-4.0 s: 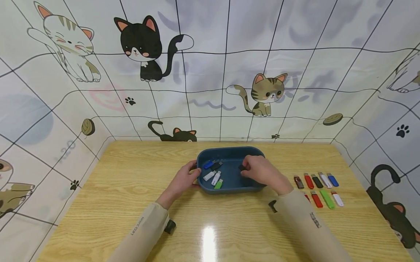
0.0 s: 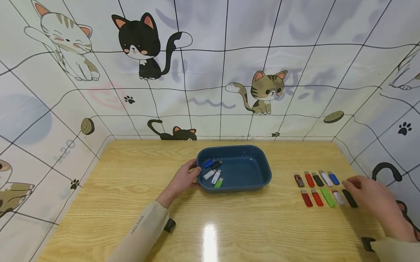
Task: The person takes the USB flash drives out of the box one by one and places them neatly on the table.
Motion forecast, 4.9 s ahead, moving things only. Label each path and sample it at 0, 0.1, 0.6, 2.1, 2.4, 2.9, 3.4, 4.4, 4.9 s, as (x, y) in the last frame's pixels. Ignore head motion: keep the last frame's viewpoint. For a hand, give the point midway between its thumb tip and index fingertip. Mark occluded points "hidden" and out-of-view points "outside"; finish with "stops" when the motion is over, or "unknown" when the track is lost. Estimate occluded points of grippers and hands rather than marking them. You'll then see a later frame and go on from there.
left hand: (204, 165) (203, 165) (204, 164) (202, 162) (196, 154) (214, 150) (220, 166) (216, 170) (216, 172)
right hand: (351, 184) (344, 178) (290, 168) (267, 162) stops

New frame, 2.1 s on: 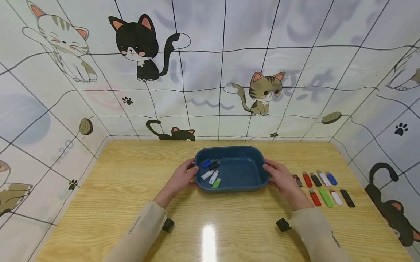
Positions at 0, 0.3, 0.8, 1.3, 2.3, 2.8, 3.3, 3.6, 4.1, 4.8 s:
white USB flash drive: (207, 175) (207, 175) (207, 175) hidden hidden hidden (215, 166) (206, 161) (182, 163) (164, 175)
left hand: (201, 163) (194, 155) (212, 151) (219, 166) (215, 170) (215, 173) (214, 169) (208, 163) (184, 165) (167, 177)

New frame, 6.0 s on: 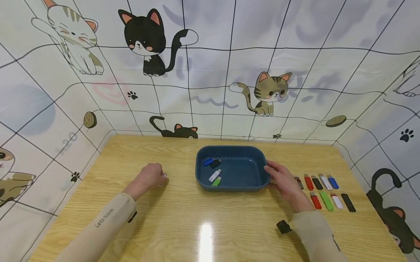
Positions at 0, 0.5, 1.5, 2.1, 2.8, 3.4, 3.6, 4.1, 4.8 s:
white USB flash drive: (215, 175) (215, 175) hidden (219, 172) (220, 173) (220, 170) (221, 169) (221, 166) (215, 156)
left hand: (165, 180) (179, 159) (223, 165) (222, 169) (221, 172) (222, 173) (222, 175) (222, 167) (216, 159)

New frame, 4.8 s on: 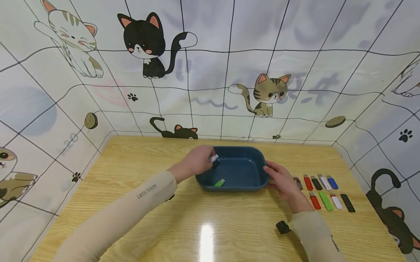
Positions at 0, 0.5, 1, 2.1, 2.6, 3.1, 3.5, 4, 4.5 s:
white USB flash drive: (214, 158) (197, 155) (181, 162) (151, 178) (151, 181) stops
left hand: (215, 160) (200, 156) (184, 163) (155, 177) (154, 179) (155, 173) (167, 162) (200, 158) (221, 170)

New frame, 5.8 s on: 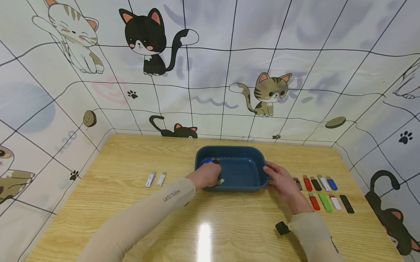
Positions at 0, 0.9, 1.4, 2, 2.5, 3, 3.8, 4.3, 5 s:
green USB flash drive: (220, 182) (219, 179) (217, 173) (204, 162) (179, 160) (157, 165) (140, 174) stops
left hand: (222, 182) (218, 180) (216, 176) (205, 165) (181, 164) (159, 168) (141, 179) (142, 181) (150, 167)

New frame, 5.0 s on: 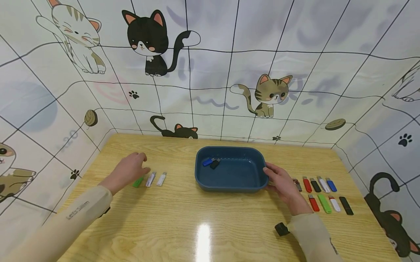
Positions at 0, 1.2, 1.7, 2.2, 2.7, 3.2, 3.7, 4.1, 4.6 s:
short black USB flash drive: (215, 164) hidden hidden hidden hidden hidden hidden (217, 156) (200, 151)
left hand: (150, 167) (221, 163) (226, 167) (225, 166) (227, 163) (228, 165) (224, 163) (217, 159) (199, 157)

